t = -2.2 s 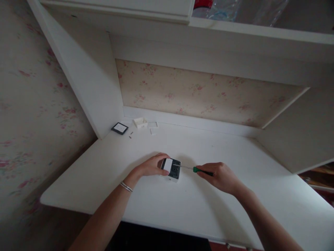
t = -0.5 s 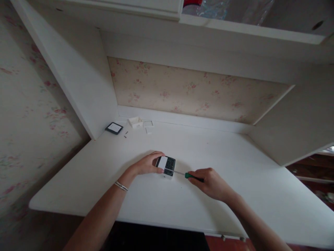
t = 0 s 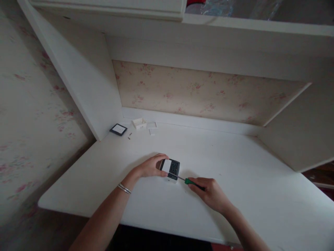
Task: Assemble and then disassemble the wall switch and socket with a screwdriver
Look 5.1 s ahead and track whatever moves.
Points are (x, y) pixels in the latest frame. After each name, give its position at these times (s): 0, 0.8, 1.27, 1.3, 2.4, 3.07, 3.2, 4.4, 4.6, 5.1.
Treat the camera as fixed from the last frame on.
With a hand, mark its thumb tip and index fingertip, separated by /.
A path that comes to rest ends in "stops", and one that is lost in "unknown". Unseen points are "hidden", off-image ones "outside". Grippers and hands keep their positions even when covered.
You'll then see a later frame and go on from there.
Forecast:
green-handled screwdriver: (187, 181) (189, 187) (188, 187) (187, 188) (188, 184) (196, 184) (196, 180) (192, 166) (192, 168) (189, 167)
right hand: (191, 186)/(185, 182) (194, 195)/(189, 185) (193, 197)/(188, 187) (193, 198)/(188, 187) (193, 191)/(187, 185) (201, 187)/(195, 186) (203, 183)/(197, 184) (196, 169)/(191, 168) (196, 170)/(191, 169) (193, 170)/(188, 170)

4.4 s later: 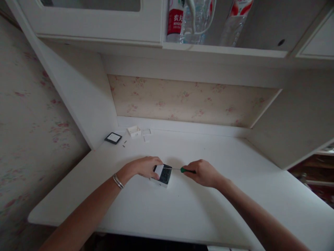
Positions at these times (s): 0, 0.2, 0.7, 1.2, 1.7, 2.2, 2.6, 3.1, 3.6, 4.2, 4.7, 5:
green-handled screwdriver: (182, 169) (183, 171) (180, 170) (179, 170) (179, 167) (179, 172) (179, 171) (187, 177) (187, 175) (191, 171) (187, 158) (181, 148)
dark switch module in white box: (162, 175) (163, 174) (161, 174) (160, 175) (160, 175) (159, 175) (160, 174) (159, 174) (159, 174) (159, 174) (163, 173) (165, 164)
white rocker cover: (159, 170) (160, 170) (158, 169) (158, 169) (157, 170) (157, 169) (157, 169) (142, 152) (141, 142) (143, 143) (141, 137) (141, 137)
left hand: (158, 180)/(164, 168) (159, 180)/(164, 169) (156, 180)/(163, 168) (155, 180)/(163, 166) (155, 180)/(163, 166) (154, 179)/(162, 166) (154, 180)/(161, 166) (143, 154)/(145, 154) (141, 145)/(143, 143) (146, 146)/(145, 143) (159, 183)/(162, 161) (165, 174)/(161, 156)
right hand: (185, 172)/(182, 171) (187, 173)/(183, 172) (183, 173)/(179, 173) (182, 171)/(179, 171) (183, 171)/(178, 167) (183, 176)/(177, 173) (183, 175)/(177, 171) (190, 180)/(188, 176) (190, 180)/(188, 176) (204, 172)/(203, 170) (199, 145)/(197, 144) (183, 137)/(186, 134)

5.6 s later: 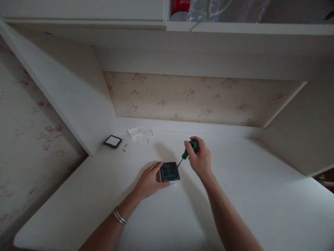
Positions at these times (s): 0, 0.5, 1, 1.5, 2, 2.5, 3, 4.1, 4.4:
right hand: (186, 143)/(190, 140) (184, 144)/(186, 141) (183, 143)/(187, 140) (186, 142)/(189, 140) (186, 142)/(189, 140) (186, 142)/(188, 140) (183, 143)/(186, 138) (180, 149)/(183, 142) (180, 147)/(184, 143)

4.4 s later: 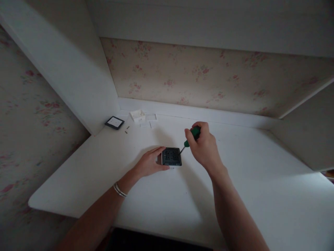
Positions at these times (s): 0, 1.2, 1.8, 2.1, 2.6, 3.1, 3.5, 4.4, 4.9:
left hand: (169, 168)/(167, 148) (168, 171)/(169, 150) (168, 172)/(169, 151) (167, 172)/(169, 151) (167, 172)/(168, 150) (167, 172)/(169, 155) (167, 172)/(169, 153) stops
right hand: (187, 132)/(192, 127) (190, 134)/(188, 131) (191, 131)/(193, 129) (187, 140)/(190, 134) (192, 128)/(203, 127) (186, 139)/(188, 132) (194, 134)/(200, 125) (194, 130)/(203, 132) (189, 134)/(198, 132)

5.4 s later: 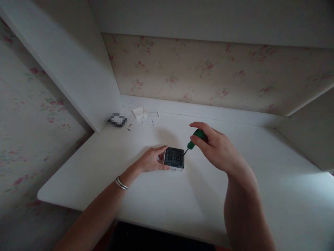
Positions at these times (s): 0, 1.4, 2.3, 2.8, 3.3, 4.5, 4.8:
green-handled screwdriver: (190, 145) (195, 146) (191, 146) (186, 145) stops
right hand: (194, 136)/(192, 127) (199, 128)/(205, 131) (194, 133)/(193, 130) (188, 137)/(184, 130) (184, 136)/(182, 129) (181, 138)/(185, 134) (184, 139)/(185, 135)

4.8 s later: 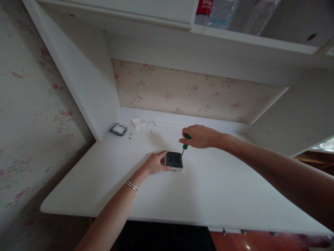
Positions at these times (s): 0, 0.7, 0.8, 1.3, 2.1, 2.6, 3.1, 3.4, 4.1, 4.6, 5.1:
green-handled screwdriver: (185, 146) (186, 146) (186, 146) (187, 147) (205, 154) (204, 157) stops
left hand: (172, 171)/(171, 154) (172, 171)/(171, 153) (172, 171)/(171, 152) (172, 170)/(170, 152) (178, 158)/(181, 159) (183, 159)/(182, 161) (184, 157)/(181, 159) (183, 157)/(181, 158) (183, 154)/(181, 156) (180, 154)/(179, 156) (185, 149)/(177, 151)
right hand: (185, 141)/(185, 138) (187, 142)/(184, 140) (187, 144)/(183, 139) (191, 142)/(186, 141) (214, 161)/(216, 156) (213, 164)/(215, 159) stops

